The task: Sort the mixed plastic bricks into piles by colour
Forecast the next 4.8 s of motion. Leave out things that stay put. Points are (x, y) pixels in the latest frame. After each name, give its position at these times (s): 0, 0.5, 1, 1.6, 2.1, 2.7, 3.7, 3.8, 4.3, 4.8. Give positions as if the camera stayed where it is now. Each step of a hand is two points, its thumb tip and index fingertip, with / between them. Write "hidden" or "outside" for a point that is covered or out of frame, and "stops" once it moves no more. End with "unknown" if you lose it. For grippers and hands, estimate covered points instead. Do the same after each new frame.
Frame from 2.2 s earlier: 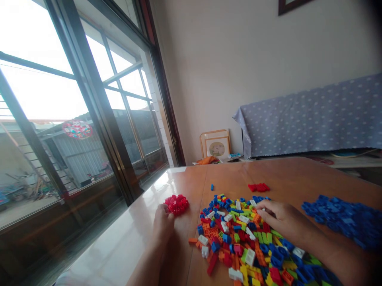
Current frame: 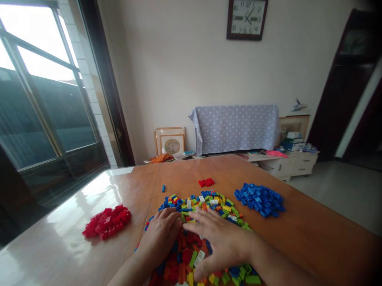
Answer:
small orange brick: hidden hidden hidden hidden hidden hidden hidden (200, 208) (188, 227) (162, 207)
left hand: (180, 221)/(185, 217) (180, 225)/(184, 224) (177, 226)/(178, 229) (178, 226)/(180, 230) (177, 226)/(180, 228) (174, 225)/(180, 222) (176, 226)/(182, 224) (178, 226)/(183, 222) (186, 237)/(189, 231) (163, 210)/(163, 206)
right hand: (204, 279)/(187, 224) (202, 223)/(195, 218) (216, 201)/(214, 198) (203, 214)/(196, 210) (211, 201)/(206, 198) (215, 211)/(208, 208) (205, 209)/(201, 202) (202, 212)/(198, 205) (192, 231)/(185, 222) (202, 215)/(196, 211)

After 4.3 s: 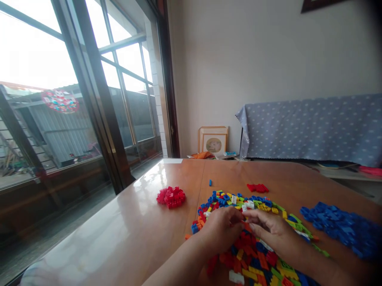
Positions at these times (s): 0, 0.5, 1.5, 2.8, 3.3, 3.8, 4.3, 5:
small orange brick: (244, 222) (217, 196) (221, 180) (217, 182) (218, 182) (216, 180) stops
left hand: (242, 229)/(245, 226) (218, 199)/(216, 195) (218, 183)/(217, 183) (213, 183)/(213, 183) (210, 181)/(209, 181) (223, 182)/(220, 186) (218, 181)/(212, 177) (239, 196)/(233, 202)
right hand: (249, 227)/(239, 216) (260, 216)/(251, 210) (269, 210)/(257, 208) (271, 208)/(260, 205) (272, 208)/(261, 205) (271, 208)/(261, 207) (272, 208)/(263, 208) (273, 207)/(264, 207)

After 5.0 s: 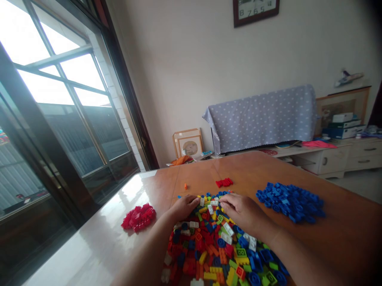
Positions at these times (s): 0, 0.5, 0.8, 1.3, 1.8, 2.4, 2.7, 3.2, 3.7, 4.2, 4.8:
white brick: hidden hidden hidden hidden hidden hidden (214, 209) (217, 205) (205, 223) (185, 209) (170, 199)
right hand: (225, 204)/(219, 206) (224, 204)/(219, 205) (224, 204)/(219, 205) (226, 200)/(221, 202) (228, 201)/(222, 200) (214, 214)/(214, 196) (215, 214)/(211, 206) (217, 208)/(217, 205) (203, 227)/(202, 222) (214, 218)/(211, 209) (219, 210)/(216, 208)

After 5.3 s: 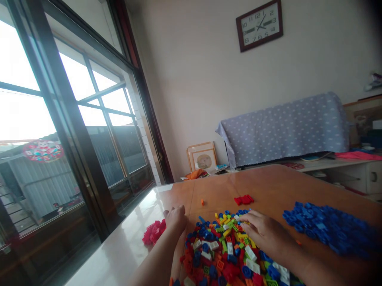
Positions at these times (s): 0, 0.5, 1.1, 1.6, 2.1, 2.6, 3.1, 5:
large pile of red bricks: (155, 232) (155, 232) (163, 232) (164, 230) (162, 231) (159, 239) (158, 239) (153, 244)
left hand: (183, 217)/(185, 215) (179, 207)/(180, 208) (174, 226)/(170, 223) (172, 225)/(169, 223) (172, 226)/(170, 229) (168, 235)/(166, 235) (167, 235)/(165, 232) (102, 239)/(122, 230)
right hand: (245, 224)/(239, 222) (247, 222)/(241, 221) (243, 226)/(240, 226) (244, 228)/(240, 228) stops

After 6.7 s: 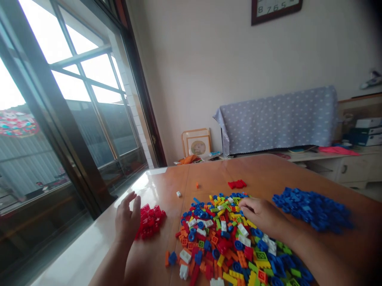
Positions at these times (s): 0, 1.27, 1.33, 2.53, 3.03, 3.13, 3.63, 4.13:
white brick: hidden (230, 217) (231, 216) hidden hidden hidden (177, 197) (176, 197)
left hand: (139, 199)/(136, 194) (235, 222)/(233, 218) (233, 222)/(231, 216) unknown
right hand: (244, 209)/(242, 213) (236, 220)/(235, 222) (236, 221)/(233, 221) (236, 212)/(234, 216) stops

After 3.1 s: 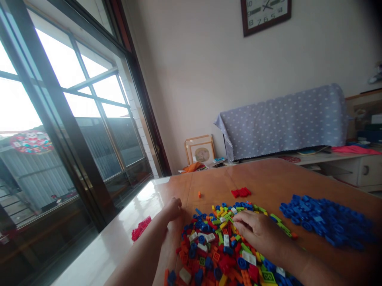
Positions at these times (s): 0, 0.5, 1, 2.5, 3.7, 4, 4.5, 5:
left hand: (180, 210)/(181, 207) (180, 209)/(180, 207) (178, 209)/(179, 206) (209, 249)/(208, 236) (207, 246)/(209, 245) (203, 242)/(208, 240) stops
right hand: (239, 224)/(236, 228) (239, 224)/(237, 229) (239, 224)/(236, 228) (243, 235)/(234, 227) (240, 227)/(239, 231) (232, 239)/(226, 235) (233, 238)/(236, 239) (235, 233)/(235, 235)

